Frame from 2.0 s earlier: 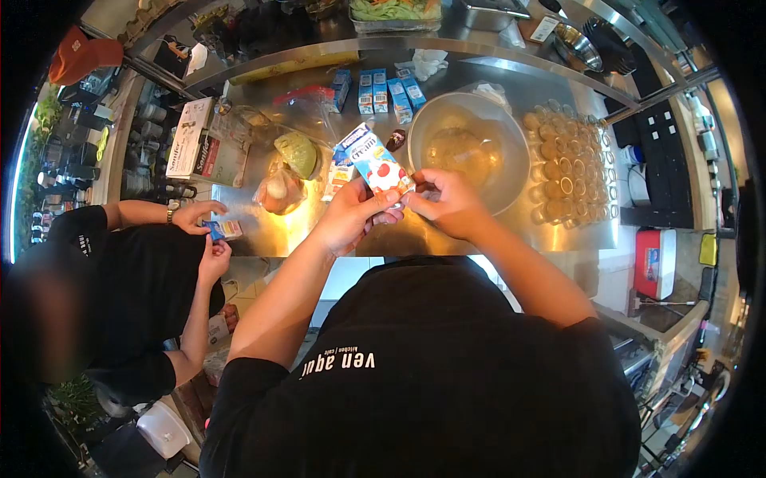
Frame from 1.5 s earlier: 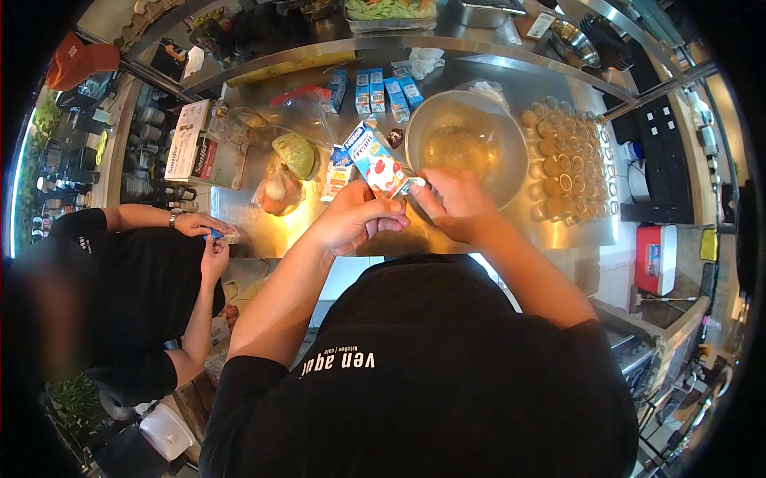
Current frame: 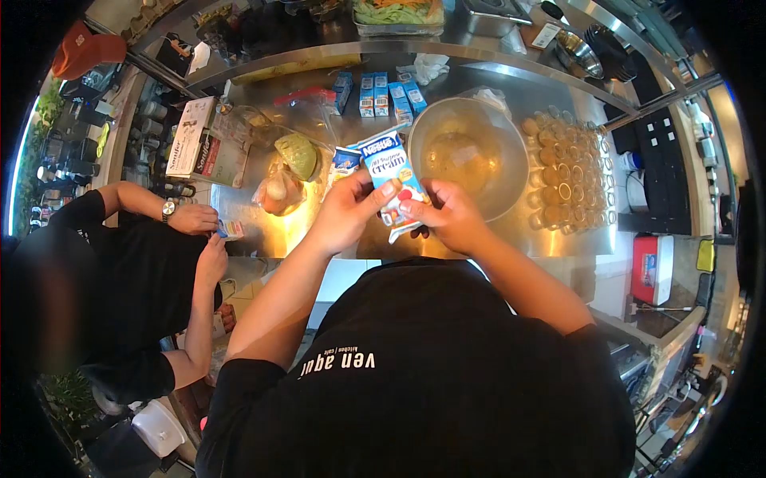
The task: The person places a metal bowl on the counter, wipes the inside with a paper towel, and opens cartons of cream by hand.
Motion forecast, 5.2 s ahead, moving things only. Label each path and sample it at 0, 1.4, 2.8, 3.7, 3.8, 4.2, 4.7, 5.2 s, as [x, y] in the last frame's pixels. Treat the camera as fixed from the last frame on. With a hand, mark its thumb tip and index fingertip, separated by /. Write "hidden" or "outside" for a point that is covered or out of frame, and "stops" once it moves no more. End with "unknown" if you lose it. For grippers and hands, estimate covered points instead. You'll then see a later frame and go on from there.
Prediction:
blue Nestlé cream carton: [394, 184] [379, 182] [377, 188] [373, 210] stops
blue Nestlé cream carton: [366, 96] [366, 96] [366, 96] [366, 96] [366, 96] [362, 100] [384, 159] [383, 186]
left hand: [396, 190]/[403, 189] [381, 180]/[384, 174] [384, 196]/[387, 193] [375, 158]/[358, 146] [378, 117]/[359, 106] [361, 106]/[357, 111] [381, 171]/[385, 151] [394, 208]/[391, 175]
right hand: [405, 202]/[402, 201] [392, 196]/[398, 197] [391, 210]/[389, 210] [485, 239]/[486, 223] [494, 240]/[496, 224] [505, 235]/[505, 219] [434, 158]/[431, 135] [407, 165]/[402, 147]

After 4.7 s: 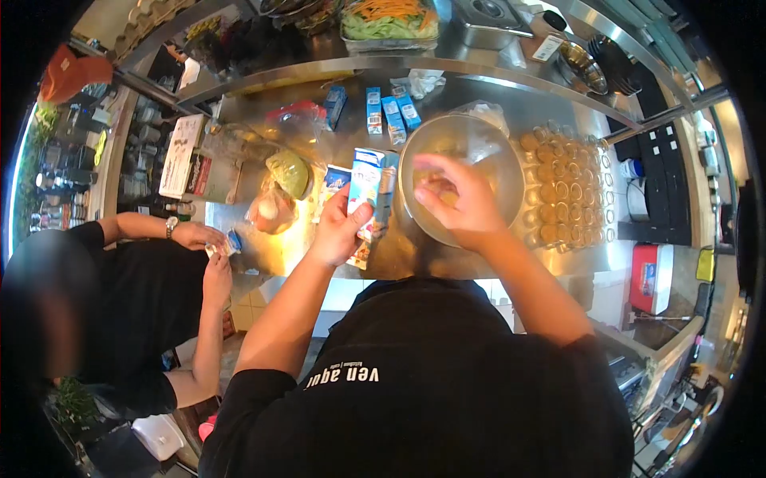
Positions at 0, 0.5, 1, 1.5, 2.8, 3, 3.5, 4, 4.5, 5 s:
blue Nestlé cream carton: [370, 191] [366, 227] [374, 243] [383, 218] [372, 248] [380, 228] [375, 223] [364, 208] [366, 212] [350, 197]
left hand: [365, 206]/[372, 181] [375, 252]/[375, 212] [375, 248]/[383, 230] [379, 249]/[364, 227] [364, 275]/[362, 237] [378, 258]/[365, 217] [370, 237]/[380, 223] [369, 217]/[379, 205] [377, 215]/[373, 201] [349, 195]/[361, 187]
right hand: [419, 195]/[417, 170] [389, 207]/[384, 189] [418, 216]/[409, 205] [405, 225]/[404, 209] [410, 247]/[402, 234] [396, 224]/[396, 206] [399, 224]/[402, 185] [405, 198]/[397, 178] [409, 226]/[402, 207] [407, 216]/[406, 196]

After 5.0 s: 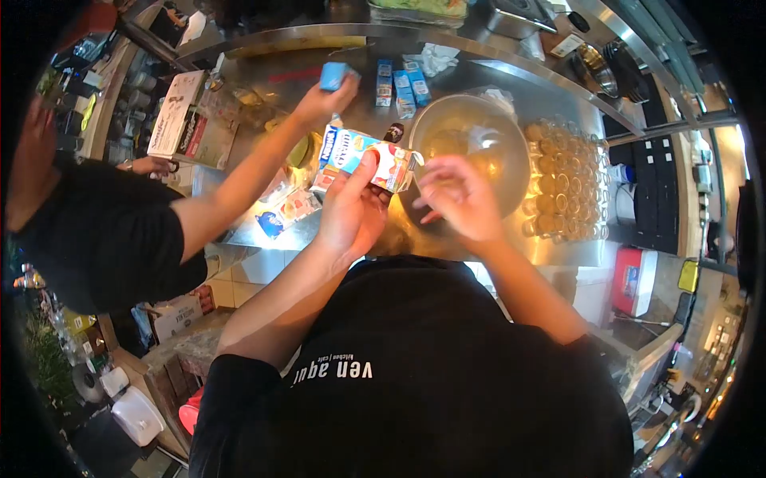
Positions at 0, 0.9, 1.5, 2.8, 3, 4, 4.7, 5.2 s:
blue Nestlé cream carton: [369, 160] [380, 160] [387, 174] [398, 201] [399, 204] [398, 182] [397, 181] [398, 210]
left hand: [370, 156]/[382, 150] [379, 155]/[389, 147] [414, 210]/[409, 195] [400, 191]/[406, 192] [395, 180]/[400, 179] [398, 185]/[399, 179] [400, 217]/[398, 200] [403, 212]/[405, 207]
right hand: [429, 185]/[429, 164] [431, 186]/[426, 165] [429, 213]/[426, 202] [403, 198]/[406, 198] [406, 196]/[407, 195] [406, 185]/[408, 179] [405, 199]/[400, 200] [404, 209]/[401, 204]

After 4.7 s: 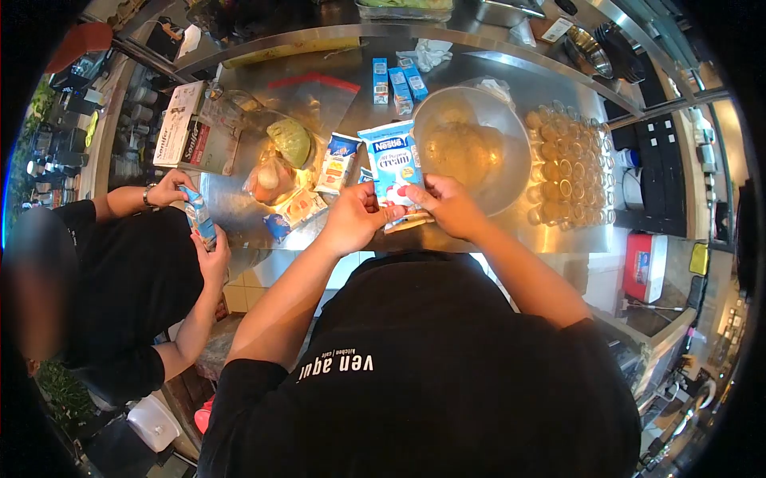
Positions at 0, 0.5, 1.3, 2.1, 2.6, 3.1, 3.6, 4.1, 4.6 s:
blue Nestlé cream carton: [396, 174] [400, 203] [362, 171] stops
blue Nestlé cream carton: [381, 81] [381, 81] [381, 81] [390, 183] [393, 197] [397, 219] [413, 164] [418, 161] [403, 196]
left hand: [401, 209]/[399, 193] [404, 205]/[407, 200] [390, 87]/[364, 77] [415, 176]/[419, 163] [417, 203]/[420, 195] [397, 230]/[416, 214] [426, 216]/[408, 152] [419, 209]/[427, 154] [408, 234]/[405, 183]
right hand: [405, 191]/[401, 193] [406, 202]/[403, 198] [484, 207]/[484, 190] [447, 145]/[440, 119] [445, 175]/[442, 153] [467, 190]/[453, 182] [462, 181]/[461, 143] [462, 155]/[457, 136] [455, 182]/[447, 175]

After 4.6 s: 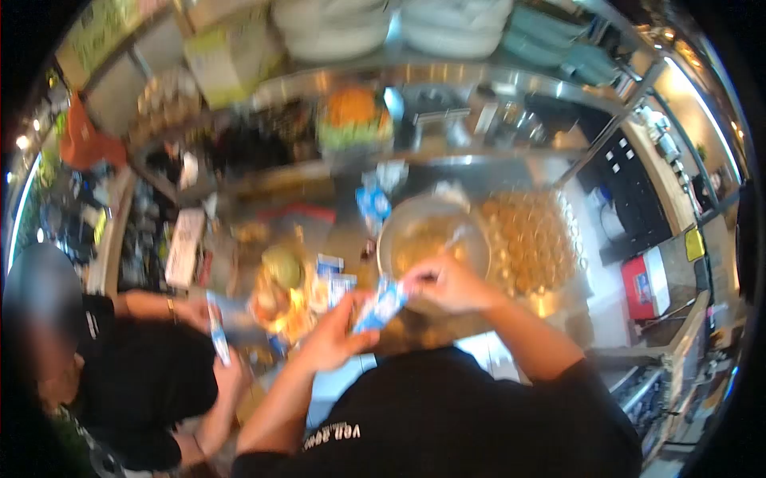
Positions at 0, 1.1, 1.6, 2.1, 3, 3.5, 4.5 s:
blue Nestlé cream carton: [381, 306] [374, 293] [360, 279] [357, 275] [355, 273] [359, 265] [371, 300]
left hand: [377, 336]/[370, 297] [356, 267]/[365, 266] [349, 276]/[353, 269] [357, 274]/[344, 268] [350, 277]/[336, 270] [379, 289]/[372, 276] [367, 295]/[375, 289]
right hand: [407, 290]/[401, 285] [391, 288]/[389, 257] [396, 299]/[386, 276] [401, 285]/[393, 273] [394, 287]/[384, 274] [389, 288]/[387, 287] [380, 297]/[380, 297]

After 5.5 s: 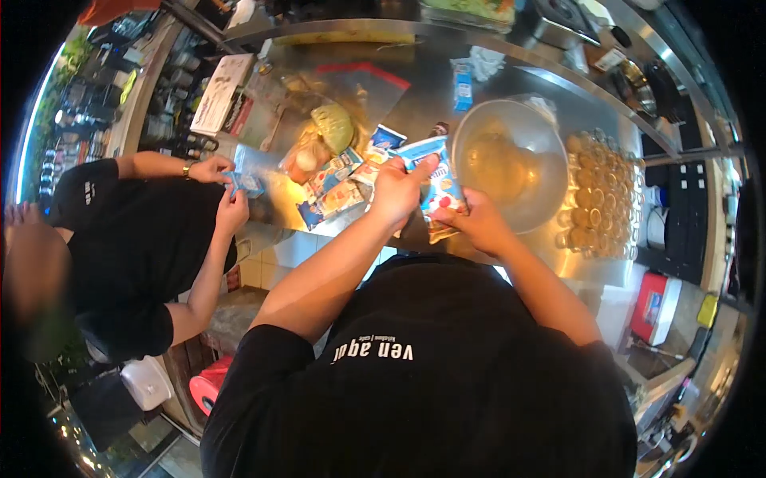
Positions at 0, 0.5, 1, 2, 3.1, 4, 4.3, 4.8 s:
blue Nestlé cream carton: [433, 189] [395, 190] [378, 163] stops
blue Nestlé cream carton: [462, 87] [462, 87] [451, 83] [460, 161] [430, 197] [431, 181] [440, 192] [450, 204]
left hand: [433, 159]/[436, 158] [398, 183]/[395, 173] [375, 201]/[367, 185] [458, 176]/[465, 165] [436, 209]/[439, 191] [425, 213]/[425, 171] [414, 204]/[433, 179] [429, 210]/[430, 201]
right hand: [437, 211]/[437, 204] [440, 136]/[445, 123] [446, 83]/[459, 71] [512, 161]/[512, 138] [468, 171]/[464, 148] [482, 180]/[470, 154] [457, 194]/[458, 179] [451, 201]/[445, 193]

